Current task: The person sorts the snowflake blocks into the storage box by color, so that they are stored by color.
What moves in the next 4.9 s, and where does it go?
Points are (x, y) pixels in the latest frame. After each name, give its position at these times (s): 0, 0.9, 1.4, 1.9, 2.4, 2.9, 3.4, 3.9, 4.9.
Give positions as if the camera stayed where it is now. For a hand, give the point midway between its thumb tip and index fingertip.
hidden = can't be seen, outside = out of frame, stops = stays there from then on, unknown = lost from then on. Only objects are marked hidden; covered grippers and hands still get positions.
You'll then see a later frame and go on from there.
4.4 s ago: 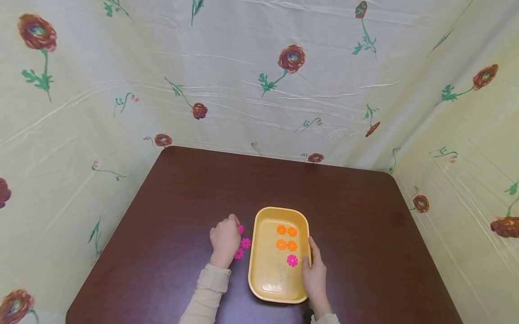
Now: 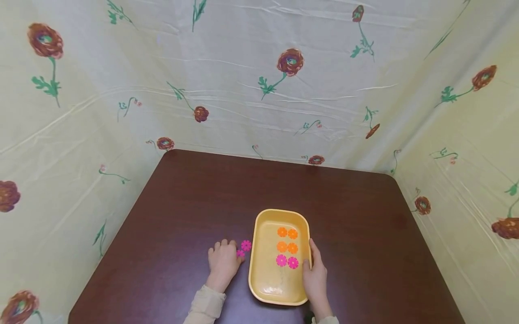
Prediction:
pink snowflake block: (240, 254) (240, 254) (240, 254) (240, 242) (266, 236) (291, 249) (293, 271) (295, 278) (294, 278)
left hand: (233, 254) (230, 253) (231, 255) (229, 240) (254, 232) (279, 246) (283, 263) (286, 268) (287, 253)

